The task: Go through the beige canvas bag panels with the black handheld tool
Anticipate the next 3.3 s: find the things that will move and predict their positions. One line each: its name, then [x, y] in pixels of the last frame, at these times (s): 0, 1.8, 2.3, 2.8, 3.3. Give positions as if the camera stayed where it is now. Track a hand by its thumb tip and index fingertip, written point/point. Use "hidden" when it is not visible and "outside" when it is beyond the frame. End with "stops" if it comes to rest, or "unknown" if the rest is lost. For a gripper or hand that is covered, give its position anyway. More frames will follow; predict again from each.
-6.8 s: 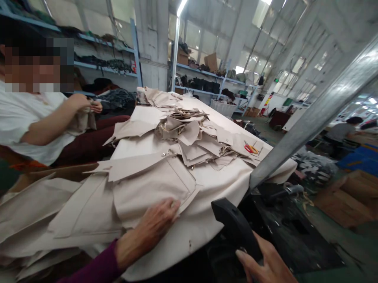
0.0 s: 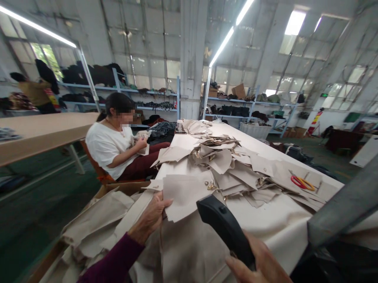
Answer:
black handheld tool: hidden [302, 280] outside outside [226, 225]
beige canvas bag panel: [189, 224] [172, 265] [172, 232] [172, 207] [168, 205]
left hand: [177, 201]/[179, 189] outside unknown

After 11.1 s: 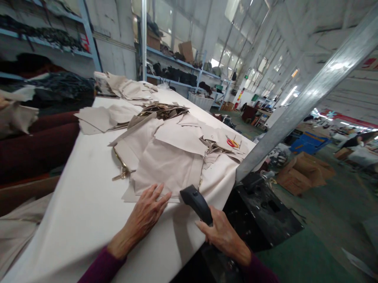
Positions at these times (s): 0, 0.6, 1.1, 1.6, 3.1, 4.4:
black handheld tool: hidden [214, 184] [218, 163] [225, 159] [232, 187] [173, 195]
beige canvas bag panel: [169, 161] [181, 168] [184, 182] [189, 194] [54, 141] [104, 189]
left hand: [165, 203]/[171, 194] [192, 155]/[196, 152] [196, 145]/[195, 147] [192, 153]/[190, 153] [144, 119]/[153, 125] [140, 211]/[146, 207]

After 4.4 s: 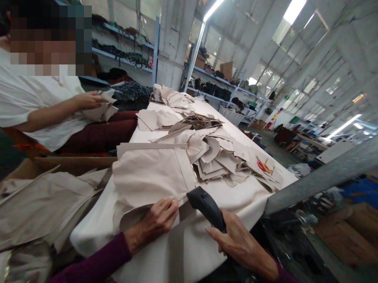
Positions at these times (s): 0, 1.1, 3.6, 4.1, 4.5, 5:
black handheld tool: [206, 206] [212, 183] [215, 202] [244, 202] [253, 217] [222, 218]
beige canvas bag panel: [152, 181] [152, 182] [166, 243] [132, 238] [121, 170] [143, 193]
left hand: [174, 210]/[179, 208] [169, 217]/[176, 212] [173, 195]/[179, 192] [153, 161]/[149, 170] [181, 167]/[185, 168] [167, 205]/[167, 203]
right hand: [213, 230]/[211, 224] [210, 199]/[214, 203] [217, 227]/[217, 222] [245, 223]/[243, 226] [256, 241]/[252, 242] [226, 241]/[221, 233]

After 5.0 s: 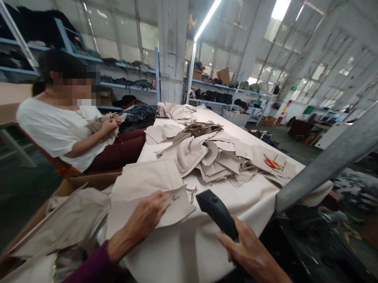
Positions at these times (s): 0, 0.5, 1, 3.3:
black handheld tool: [217, 211] [183, 212] [176, 209] [155, 189]
beige canvas bag panel: [148, 195] [142, 196] [146, 187] [135, 200]
left hand: [169, 204]/[170, 203] [160, 195]/[162, 193] [160, 195]/[163, 195] [113, 181]/[118, 175]
right hand: [219, 230]/[219, 226] [184, 233]/[188, 222] [171, 232]/[187, 221] [157, 206]/[162, 196]

